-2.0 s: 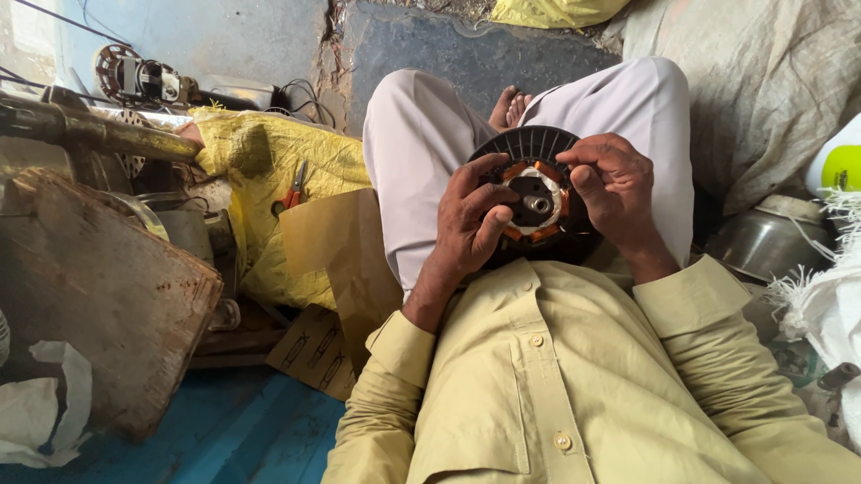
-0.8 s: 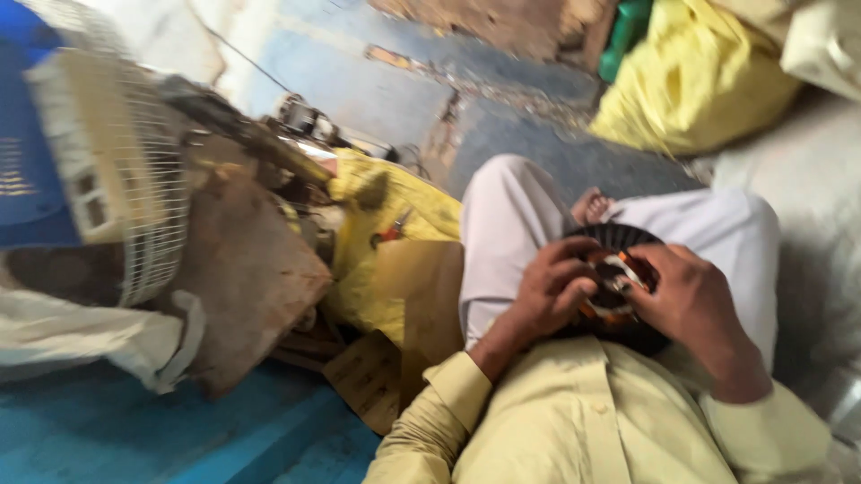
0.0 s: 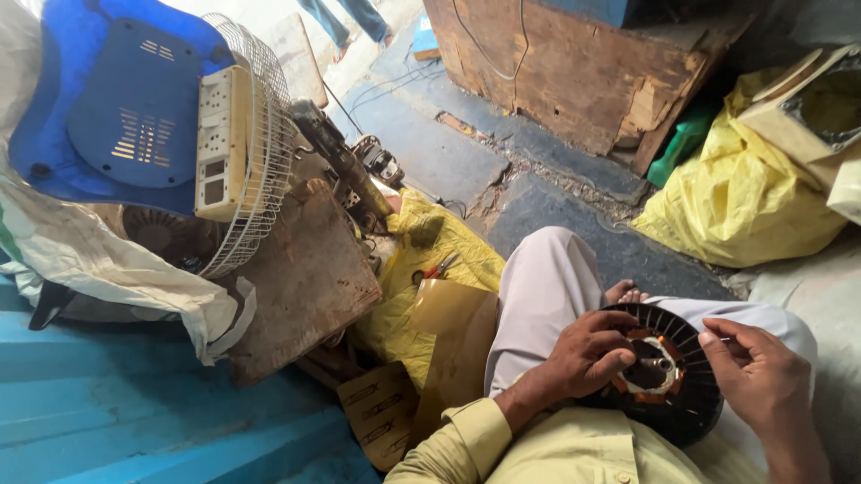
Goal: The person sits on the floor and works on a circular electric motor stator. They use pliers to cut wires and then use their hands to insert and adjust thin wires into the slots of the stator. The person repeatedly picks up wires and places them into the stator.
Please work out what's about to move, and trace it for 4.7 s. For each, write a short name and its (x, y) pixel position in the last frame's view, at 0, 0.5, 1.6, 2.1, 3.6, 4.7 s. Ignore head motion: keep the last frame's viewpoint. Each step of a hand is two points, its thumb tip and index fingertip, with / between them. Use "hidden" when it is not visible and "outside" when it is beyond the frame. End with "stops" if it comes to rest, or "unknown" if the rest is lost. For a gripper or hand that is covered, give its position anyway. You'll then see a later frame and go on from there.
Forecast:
left hand: (628, 355)/(633, 349) (648, 339)/(641, 328) (577, 311)/(571, 291) (435, 288)/(417, 276) (437, 272)/(433, 267) (421, 271)/(412, 270)
right hand: (706, 338)/(710, 321) (701, 333)/(691, 334) (700, 332)/(689, 331) (714, 329)/(701, 332) (725, 354)/(699, 357) (731, 351)/(708, 355)

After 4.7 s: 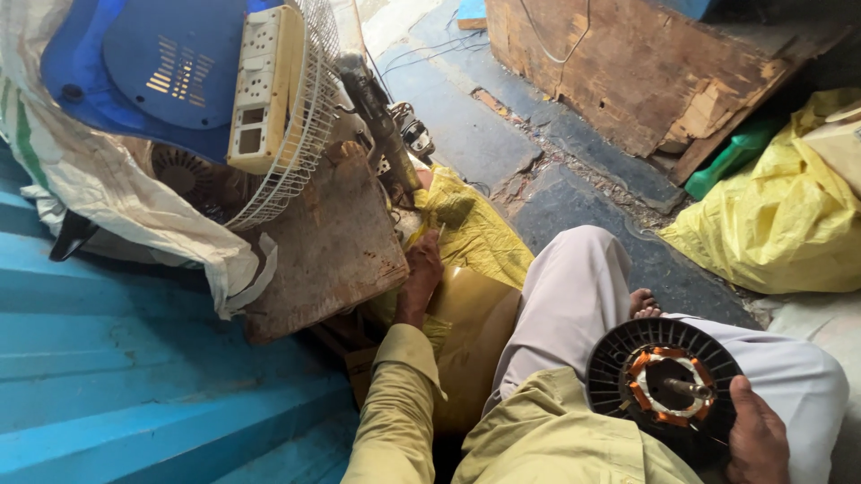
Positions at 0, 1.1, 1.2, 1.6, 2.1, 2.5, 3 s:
motor stator on black spool: (667, 386) (677, 347) (696, 331) (653, 232) (456, 164) (448, 174) (445, 220)
brown insulation paper sheets: (468, 336) (445, 317) (442, 309) (434, 299) (458, 294) (447, 257) (457, 321)
left hand: (434, 248)/(425, 246) (458, 280)/(443, 297) (460, 281)/(452, 296) (458, 286)/(456, 289) (481, 310)/(474, 322) (476, 292)/(475, 288) (472, 301)/(471, 309)
right hand: (740, 380)/(713, 380) (776, 324)/(753, 339) (787, 311)/(764, 327) (715, 229)/(703, 253) (527, 157)/(527, 184) (509, 175)/(498, 195) (636, 200)/(625, 212)

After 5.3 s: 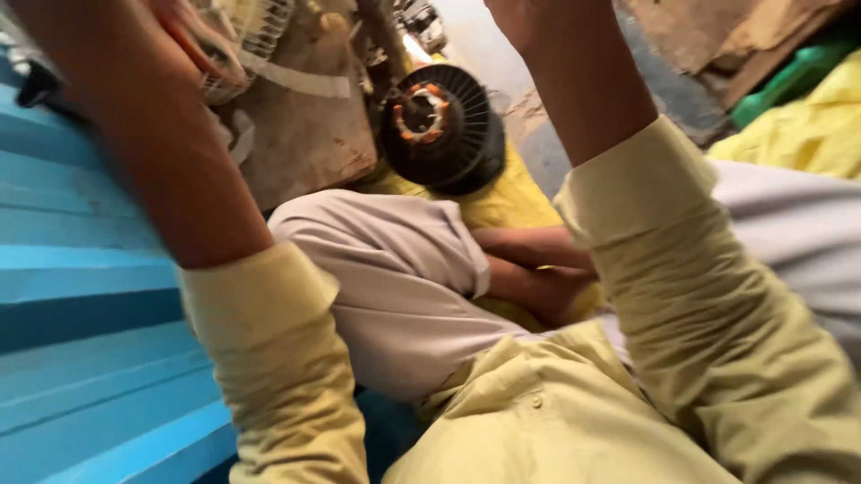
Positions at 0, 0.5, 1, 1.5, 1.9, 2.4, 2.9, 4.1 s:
orange-handled scissors: (202, 43) (422, 138) (374, 172) (340, 196) (342, 179) (328, 204) (321, 216) (333, 263)
brown insulation paper sheets: hidden (526, 39) (415, 105) (347, 58) (324, 56) (299, 82) (291, 101) (295, 114)
thin white wire sleeve: hidden (431, 151) (372, 167) (330, 179) (338, 169) (315, 196) (309, 207) (328, 253)
left hand: (177, 14)/(174, 34) (379, 40)/(389, 78) (349, 149)/(355, 159) (304, 129)/(311, 144) (290, 130)/(296, 136) (269, 154)/(275, 158) (253, 169)/(271, 185) (291, 180)/(292, 180)

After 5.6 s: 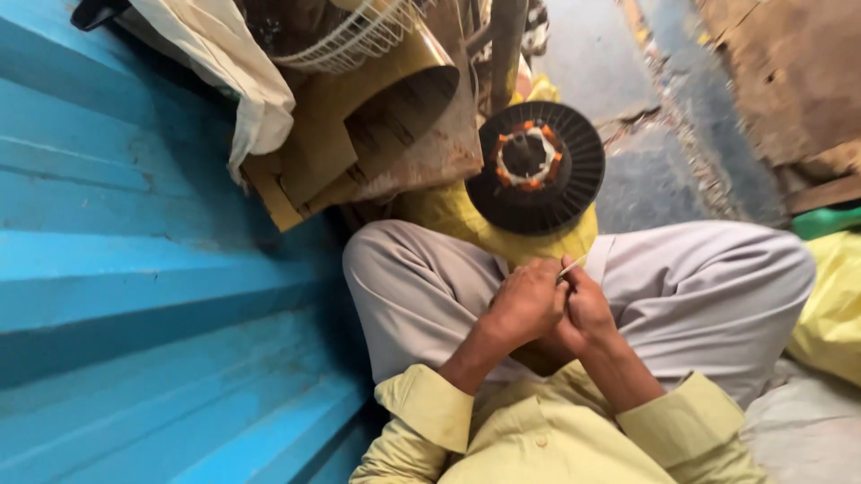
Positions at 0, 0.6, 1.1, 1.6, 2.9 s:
thin white wire sleeve: (566, 269) (568, 212) (552, 192) (552, 192) hidden
left hand: (565, 284)/(556, 275) (552, 224)/(552, 223) (609, 266)/(614, 252) (612, 232)/(605, 192) (551, 271)/(547, 273)
right hand: (567, 258)/(539, 264) (585, 246)/(570, 237) (589, 269)/(578, 265) (585, 278)/(579, 270) (613, 156)/(623, 137)

